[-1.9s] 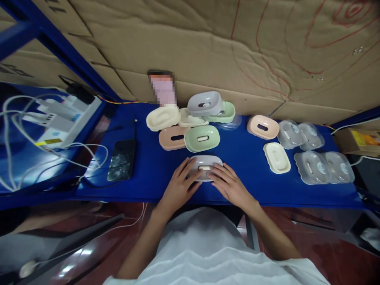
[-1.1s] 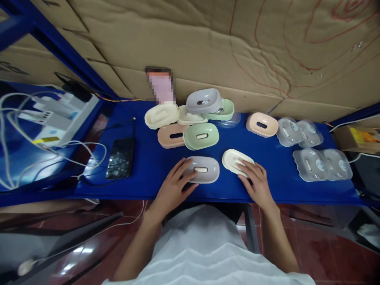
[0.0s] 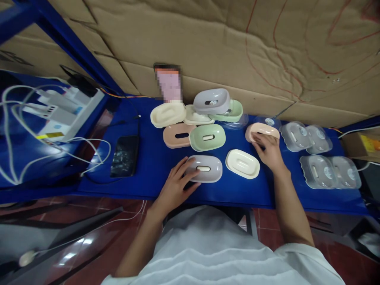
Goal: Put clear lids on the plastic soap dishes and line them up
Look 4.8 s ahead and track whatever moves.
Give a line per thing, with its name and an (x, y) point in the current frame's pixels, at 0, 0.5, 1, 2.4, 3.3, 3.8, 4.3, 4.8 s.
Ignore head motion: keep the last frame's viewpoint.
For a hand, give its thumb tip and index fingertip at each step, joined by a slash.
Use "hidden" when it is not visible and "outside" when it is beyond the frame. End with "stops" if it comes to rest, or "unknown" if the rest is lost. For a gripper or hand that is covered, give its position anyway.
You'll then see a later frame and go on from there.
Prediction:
lavender soap dish: (204, 168) (198, 166) (198, 166) (201, 174) (199, 175) (256, 159) (281, 141) (279, 146)
peach soap dish: (262, 134) (254, 137) (251, 140) (251, 140) (251, 140) (251, 140) (251, 140) (252, 146)
clear lid with sticker: (269, 123) (269, 123) (268, 125) (202, 171) (200, 172) (257, 155) (281, 137) (280, 144)
green soap dish: (207, 137) (207, 137) (207, 137) (207, 137) (207, 137) (207, 137) (208, 137) (201, 142)
left hand: (197, 182)/(201, 172) (191, 179)/(195, 170) (192, 179)/(195, 170) (194, 185)/(190, 161) (193, 185)/(191, 162) (195, 188)/(193, 162) (202, 162)/(210, 149) (204, 164)/(211, 159)
right hand: (254, 142)/(252, 133) (251, 147)/(249, 139) (261, 132)/(258, 122) (206, 187)/(201, 169) (203, 189)/(196, 171) (250, 172)/(263, 154) (271, 150)/(283, 137) (248, 155)/(244, 147)

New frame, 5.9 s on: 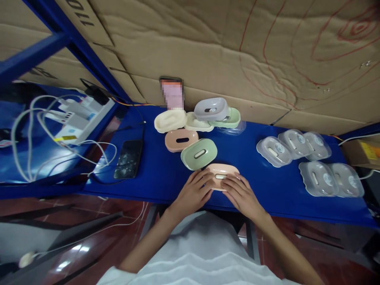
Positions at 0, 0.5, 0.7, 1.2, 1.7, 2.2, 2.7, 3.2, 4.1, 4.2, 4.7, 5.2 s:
peach soap dish: (222, 176) (220, 178) (220, 178) (220, 177) (219, 176) (222, 179) (220, 179) (221, 180) (222, 178) (222, 178) (224, 179) (261, 157)
clear lid with sticker: (236, 127) (236, 127) (230, 128) (232, 129) (240, 150) (222, 176) (220, 176) (221, 177) (222, 176) (222, 176) (224, 177) (262, 154)
left hand: (210, 189)/(216, 184) (212, 190)/(216, 187) (212, 189)/(215, 187) (212, 189)/(215, 188) (211, 190)/(215, 182) (213, 191)/(216, 170) (212, 190)/(213, 175) (213, 191)/(213, 175) (212, 190)/(215, 174) (212, 190)/(215, 174) (213, 191)/(216, 176) (200, 175)/(201, 164)
right hand: (225, 193)/(218, 186) (231, 139)/(241, 119) (227, 131)/(237, 113) (228, 133)/(235, 119) (242, 164)/(249, 143) (226, 193)/(225, 175) (225, 193)/(224, 177) (227, 192)/(225, 180) (227, 191)/(229, 176) (227, 192)/(230, 177) (231, 194)/(231, 178) (257, 169)/(268, 154)

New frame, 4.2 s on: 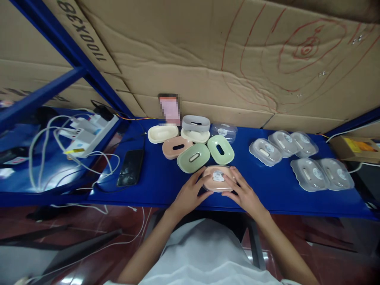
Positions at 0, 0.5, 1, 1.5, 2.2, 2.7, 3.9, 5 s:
peach soap dish: (218, 179) (221, 180) (253, 157) stops
clear lid with sticker: (218, 177) (221, 178) (254, 155) stops
green soap dish: (194, 157) (194, 157) (194, 157) (185, 162) (208, 170) (210, 167) (243, 178) (216, 185)
lavender soap dish: (196, 123) (196, 123) (196, 123) (196, 123) (196, 123) (199, 123) (226, 191) (214, 193)
left hand: (210, 191)/(211, 176) (211, 192)/(213, 177) (198, 178)/(198, 167) (190, 177)/(186, 166) (194, 161)/(198, 154) (195, 135)/(192, 127) (222, 204)/(229, 205) (210, 200)/(212, 183)
right hand: (225, 193)/(225, 176) (229, 194)/(227, 178) (251, 168)/(259, 154) (225, 168)/(225, 153) (208, 184)/(206, 171) (208, 185)/(210, 171) (243, 195)/(243, 184) (221, 203)/(213, 193)

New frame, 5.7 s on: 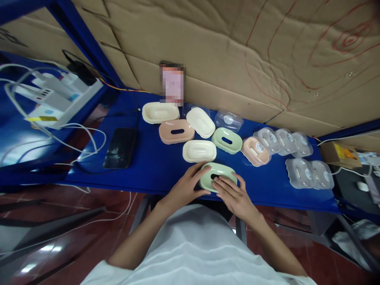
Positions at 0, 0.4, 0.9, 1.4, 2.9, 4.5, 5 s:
green soap dish: (217, 177) (222, 176) (238, 168) (234, 165) (214, 167) (211, 171) (214, 169)
lavender soap dish: (211, 185) (209, 184) (196, 178) (158, 164) stops
cream soap dish base: (199, 150) (199, 150) (199, 150) (199, 150) (211, 168) hidden hidden
clear lid with sticker: (229, 120) (229, 120) (229, 120) (229, 120) (229, 120) (211, 169) (213, 167)
left hand: (210, 191)/(211, 167) (209, 193)/(212, 167) (187, 190)/(189, 179) (192, 172)/(199, 160) (206, 178)/(210, 168) (198, 179)/(198, 158) (199, 176)/(201, 154)
right hand: (219, 193)/(211, 185) (228, 192)/(222, 182) (236, 183)/(232, 174) (230, 180)/(226, 170) (213, 183)/(205, 174) (214, 188)/(220, 168) (216, 183)/(220, 161)

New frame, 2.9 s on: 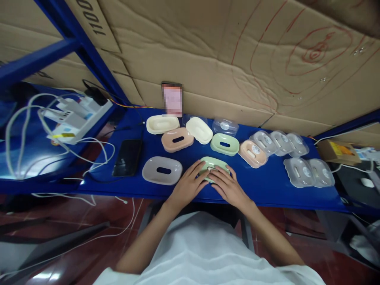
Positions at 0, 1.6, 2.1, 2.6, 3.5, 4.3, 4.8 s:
green soap dish: (213, 169) (210, 174) (212, 172) (205, 185) (213, 178) (213, 177) (256, 136)
clear lid with sticker: (225, 127) (211, 172) (212, 171) (207, 183) (213, 176) (213, 175) (257, 132)
left hand: (207, 182)/(211, 172) (200, 184)/(199, 163) (201, 180)/(201, 158) (196, 197)/(199, 169) (203, 186)/(206, 167) (202, 186)/(205, 167) (202, 188)/(208, 171)
right hand: (214, 186)/(206, 177) (216, 192)/(220, 171) (217, 186)/(220, 165) (210, 210)/(212, 179) (217, 191)/(216, 172) (215, 191)/(215, 172) (251, 148)/(258, 130)

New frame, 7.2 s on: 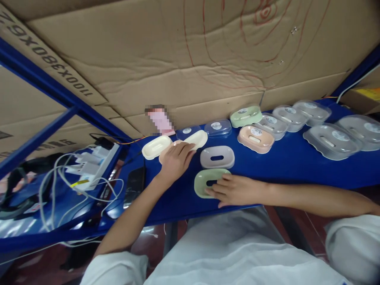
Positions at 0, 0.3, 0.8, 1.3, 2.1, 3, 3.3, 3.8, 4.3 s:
green soap dish: (212, 183) (222, 157) (220, 157) (209, 169) (207, 168) (209, 164) (209, 164) stops
cream soap dish base: (195, 141) (200, 150) (215, 174) (208, 173) hidden hidden hidden hidden hidden
clear lid with sticker: (188, 132) (188, 132) (188, 132) (188, 132) (190, 132) (199, 141) (209, 159) (209, 162) (207, 163)
left hand: (193, 152)/(194, 147) (196, 163)/(196, 156) (216, 191)/(221, 181) (209, 183)/(204, 174) (195, 137)/(191, 126) (205, 153)/(201, 134) (214, 175)/(211, 151) (216, 175)/(212, 150) (213, 178)/(209, 151)
right hand: (217, 202)/(207, 194) (222, 162)/(220, 160) (223, 164)/(221, 160) (216, 182)/(208, 177) (216, 182)/(209, 173) (218, 173)/(211, 146) (218, 175)/(209, 150) (219, 175)/(209, 154) (219, 175)/(207, 158)

